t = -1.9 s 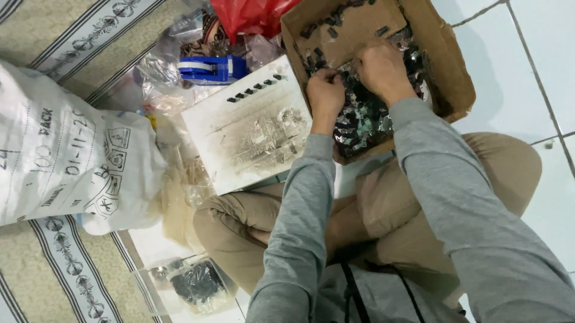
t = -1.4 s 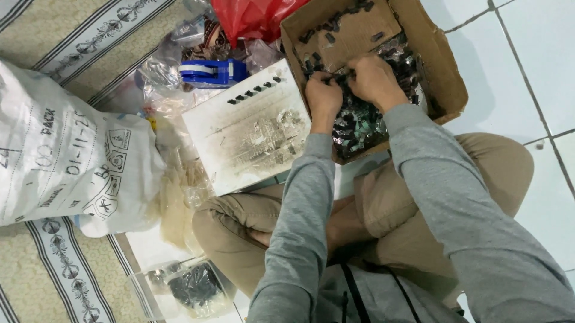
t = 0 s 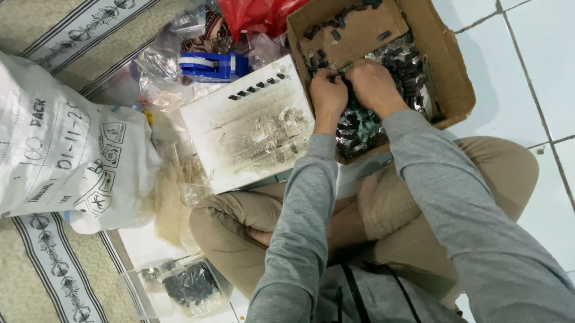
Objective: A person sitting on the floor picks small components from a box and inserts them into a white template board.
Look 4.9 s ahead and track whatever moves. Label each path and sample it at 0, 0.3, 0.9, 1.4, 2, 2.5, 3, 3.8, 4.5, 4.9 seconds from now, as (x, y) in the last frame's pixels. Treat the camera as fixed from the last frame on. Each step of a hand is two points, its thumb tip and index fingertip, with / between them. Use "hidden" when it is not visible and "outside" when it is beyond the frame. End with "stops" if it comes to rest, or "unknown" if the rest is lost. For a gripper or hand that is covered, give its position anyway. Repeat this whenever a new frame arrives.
small black component: hidden hidden (332, 67) (341, 63) (287, 153) (298, 146) (300, 145) (300, 143) (265, 138) (215, 116)
left hand: (336, 81)/(335, 76) (334, 80)/(335, 74) (334, 68)/(334, 62) (337, 66)/(339, 59) (281, 157)/(283, 146) (292, 152)/(293, 142) (296, 152)/(294, 141) (294, 148)/(295, 140) (256, 152)/(259, 140) (237, 138)/(209, 126)
right hand: (355, 82)/(351, 81) (360, 80)/(356, 74) (359, 75)/(357, 75) (364, 50)/(361, 55) (323, 129)/(319, 129) (308, 145)/(305, 147) (307, 143)/(304, 146) (308, 142)/(309, 142) (274, 138)/(273, 135) (218, 119)/(214, 114)

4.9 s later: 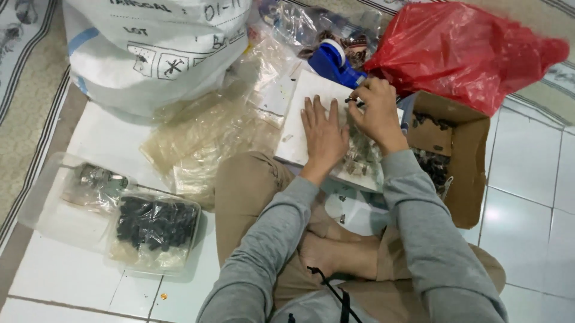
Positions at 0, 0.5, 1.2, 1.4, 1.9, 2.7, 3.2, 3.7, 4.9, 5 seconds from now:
left hand: (346, 128)/(335, 101) (349, 127)/(340, 99) (385, 126)/(378, 137) (411, 157)/(400, 169) (430, 177)/(435, 169) (410, 173)/(415, 169) (417, 171)/(416, 169) (436, 178)/(439, 175) (394, 170)/(398, 167) (381, 166)/(384, 162)
right hand: (350, 104)/(353, 99) (348, 103)/(351, 98) (452, 130)/(461, 120) (467, 180)/(470, 179) (449, 178)/(449, 171) (442, 182)/(444, 174) (433, 181)/(432, 183) (437, 185)/(434, 188) (439, 177)/(435, 174) (419, 179)/(414, 176)

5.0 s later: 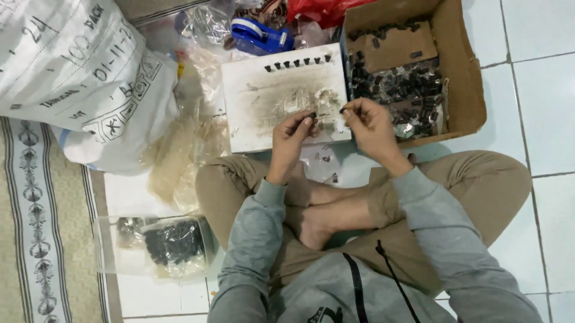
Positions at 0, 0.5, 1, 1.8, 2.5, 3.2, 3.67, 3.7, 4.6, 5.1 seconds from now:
small black component: (314, 116) (320, 121) (323, 121) (286, 95) (252, 84) (258, 91) stops
left hand: (308, 120)/(311, 115) (315, 124)/(318, 119) (318, 123)/(320, 118) (276, 107)/(270, 94) (262, 108)/(245, 89) (258, 102)/(245, 92) (287, 111)/(287, 127) (291, 113)/(291, 128) (344, 137)/(349, 129) (368, 98)/(368, 92)
right hand: (349, 113)/(343, 113) (328, 118)/(325, 122) (330, 121)/(326, 123) (288, 96)/(290, 94) (257, 85)/(255, 80) (288, 71)/(288, 58) (388, 137)/(392, 129) (387, 140)/(392, 131) (406, 111)/(414, 104) (411, 107)/(414, 103)

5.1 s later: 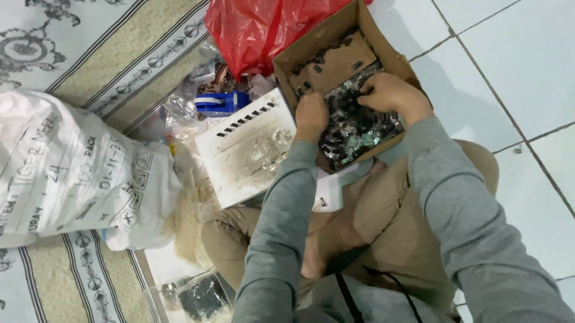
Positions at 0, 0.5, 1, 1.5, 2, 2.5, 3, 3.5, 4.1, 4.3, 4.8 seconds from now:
small black component: hidden hidden hidden hidden hidden (292, 144) (271, 163) (273, 161) (274, 161) (275, 157) (237, 156)
left hand: (320, 104)/(320, 98) (332, 109)/(332, 111) (347, 107)/(351, 103) (354, 110)/(353, 104) (352, 111)/(354, 107) (291, 148)/(294, 143) (274, 166)/(277, 160) (274, 165)/(274, 159) (274, 163)/(271, 156) (275, 161)/(273, 153) (235, 167)/(229, 154)
right hand: (358, 100)/(365, 93) (355, 101)/(364, 97) (360, 100)/(362, 98) (364, 101)/(366, 105) (366, 91)/(369, 100) (330, 100)/(329, 104) (271, 166)/(269, 169) (276, 160)/(274, 162) (279, 161)/(277, 162) (282, 155)/(280, 153) (242, 155)/(240, 152)

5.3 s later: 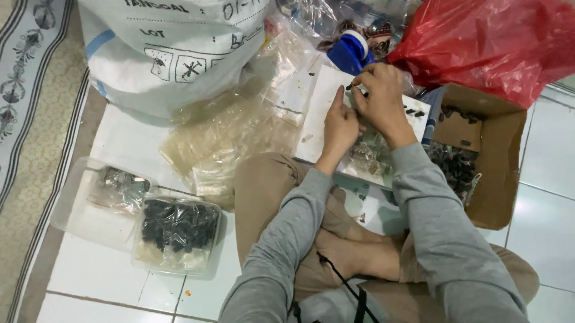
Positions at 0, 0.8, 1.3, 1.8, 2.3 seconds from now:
left hand: (350, 111)/(342, 91) (353, 106)/(345, 90) (424, 145)/(413, 157) (458, 185)/(467, 183) (427, 164)/(427, 164)
right hand: (355, 88)/(357, 85) (376, 91)/(380, 80) (488, 182)/(491, 185) (454, 181)/(453, 171) (462, 178)/(455, 169)

